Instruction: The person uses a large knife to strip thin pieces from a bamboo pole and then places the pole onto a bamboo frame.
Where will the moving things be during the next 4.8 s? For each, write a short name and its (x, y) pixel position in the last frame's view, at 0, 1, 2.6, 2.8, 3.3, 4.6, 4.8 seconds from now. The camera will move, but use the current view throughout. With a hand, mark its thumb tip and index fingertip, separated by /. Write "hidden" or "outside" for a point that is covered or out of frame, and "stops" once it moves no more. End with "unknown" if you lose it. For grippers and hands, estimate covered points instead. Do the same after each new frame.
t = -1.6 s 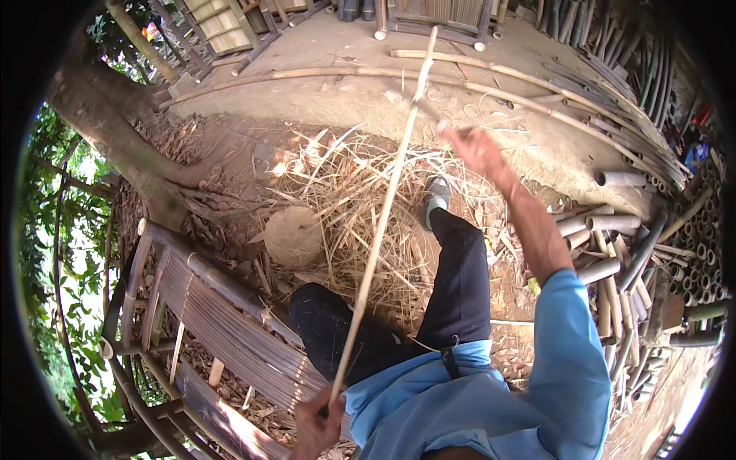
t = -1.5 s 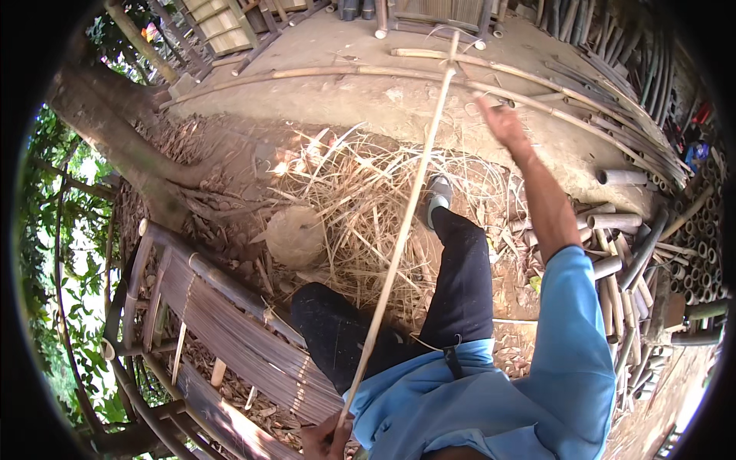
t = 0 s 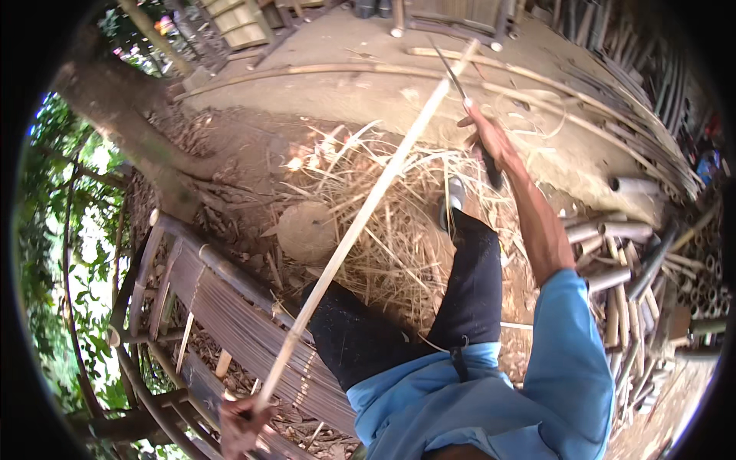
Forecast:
long thin bamboo strip: (348, 242) (238, 301) (285, 267) (287, 267) (275, 271) (273, 264) (281, 261)
large knife with black handle: (458, 86) (327, 248) (312, 242) (332, 225) (287, 247) (348, 236) (296, 235)
left hand: (271, 410)/(271, 400) (128, 405)/(158, 376) (198, 287)/(232, 272) (194, 285)/(230, 272) (188, 315)/(213, 287) (185, 301)/(211, 281) (201, 302)/(227, 276)
right hand: (468, 107)/(463, 129) (363, 272)/(357, 250) (340, 249)/(346, 245) (348, 244)/(354, 238) (319, 255)/(327, 252) (355, 249)/(364, 247) (329, 250)/(337, 248)

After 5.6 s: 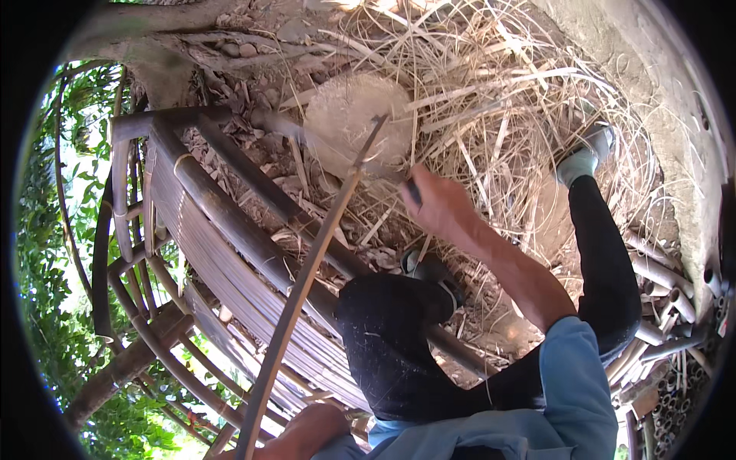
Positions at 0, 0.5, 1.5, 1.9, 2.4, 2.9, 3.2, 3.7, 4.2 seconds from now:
long thin bamboo strip: (297, 299) (285, 297) (291, 303) (293, 300) (203, 362) outside (167, 440) (267, 329) (300, 337)
large knife with black handle: (345, 155) (362, 155) (292, 236) (359, 143) (411, 126) (83, 307) (113, 367) (216, 316) (242, 311)
right hand: (407, 192)/(416, 183) (404, 190)/(415, 186) (381, 225)/(397, 214) (405, 184)/(417, 180) (429, 167)/(440, 156) (161, 361)/(191, 326) (125, 386)/(156, 369) (253, 348)/(252, 336) (273, 337)/(272, 323)

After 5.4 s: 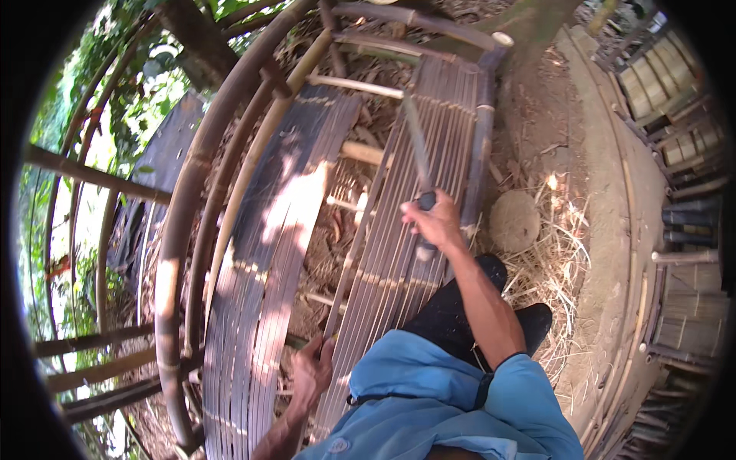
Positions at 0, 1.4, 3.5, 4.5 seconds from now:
long thin bamboo strip: (354, 253) (325, 284) hidden (602, 392)
large knife with black handle: (420, 159) (542, 194) (546, 300) (569, 323)
left hand: (331, 342)/(329, 345) (409, 188)/(416, 178) unknown
right hand: (407, 205)/(417, 202) (527, 211)/(512, 206) (524, 337)/(542, 317) (532, 372)/(550, 358)

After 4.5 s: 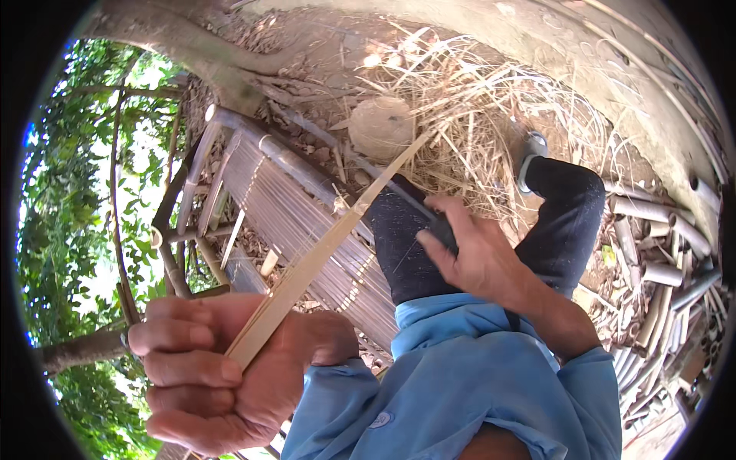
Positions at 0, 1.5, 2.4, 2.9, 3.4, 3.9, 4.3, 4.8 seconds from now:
long thin bamboo strip: (311, 264) (370, 208) (301, 190) (320, 149) (318, 162) (316, 172) (267, 131) (287, 148)
large knife with black handle: (374, 172) (386, 161) (380, 144) (299, 181) (392, 121) (415, 151) (405, 139) (312, 158)
left hand: (146, 433)/(219, 416) (212, 421)/(263, 388) (65, 353)/(96, 295) (106, 219)/(158, 168) unknown
right hand: (421, 242)/(429, 202) (438, 201)/(445, 185) (421, 164)/(432, 160) (369, 173)/(376, 161) (413, 150)/(420, 149) (432, 163)/(440, 159) (408, 147)/(415, 139) (354, 181)/(361, 170)

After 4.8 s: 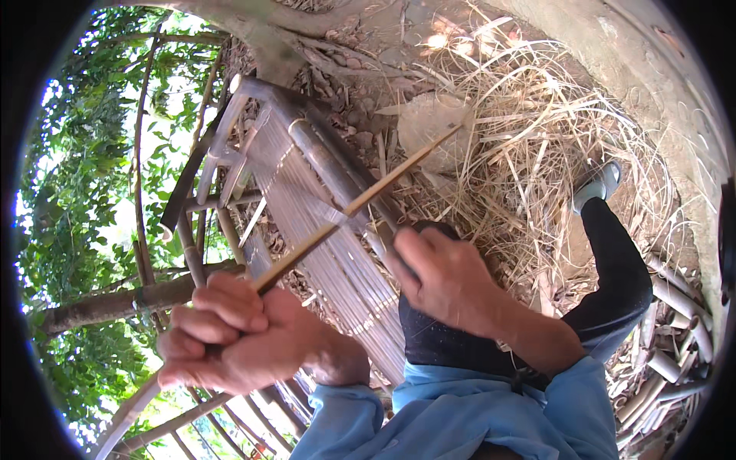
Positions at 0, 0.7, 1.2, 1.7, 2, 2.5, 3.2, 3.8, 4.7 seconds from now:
long thin bamboo strip: (301, 251) (312, 230) (326, 212) (333, 208) (330, 205) (311, 233) (336, 221) (344, 208) (346, 201)
large knife with black handle: (343, 221) (349, 208) (410, 142) (430, 143) (476, 143) (313, 173) (372, 186) (394, 159) (450, 138)
left hand: (159, 389)/(203, 353) (153, 365)/(192, 341) (140, 349)/(173, 339) (135, 336)/(163, 333) (136, 331)/(162, 321) (184, 394)/(200, 349) (174, 385)/(206, 352) (164, 363)/(206, 346) (142, 337)/(187, 335)
right hand: (392, 264)/(403, 251) (420, 217)/(423, 205) (443, 188)/(447, 185) (461, 181)/(466, 178) (493, 180)/(498, 172) (406, 236)/(420, 222) (431, 215)/(438, 210) (441, 196)/(451, 194) (484, 174)/(484, 167)

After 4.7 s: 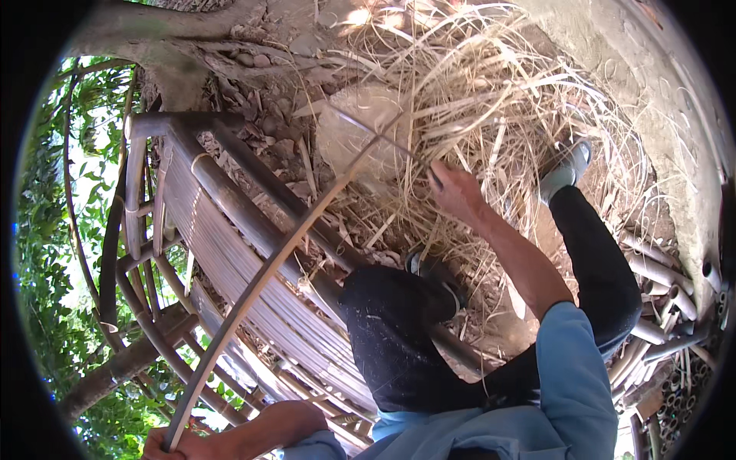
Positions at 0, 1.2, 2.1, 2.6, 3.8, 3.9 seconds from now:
long thin bamboo strip: (265, 274) (273, 318) (255, 412) (261, 351) hidden hidden
large knife with black handle: (385, 139) (419, 144) (256, 330) (410, 183) (687, 161) (696, 174)
right hand: (433, 177)/(431, 169) (439, 187)/(442, 181) (368, 334)/(371, 327) (418, 223)/(423, 220) (649, 252)/(645, 249) (648, 281)/(640, 272)

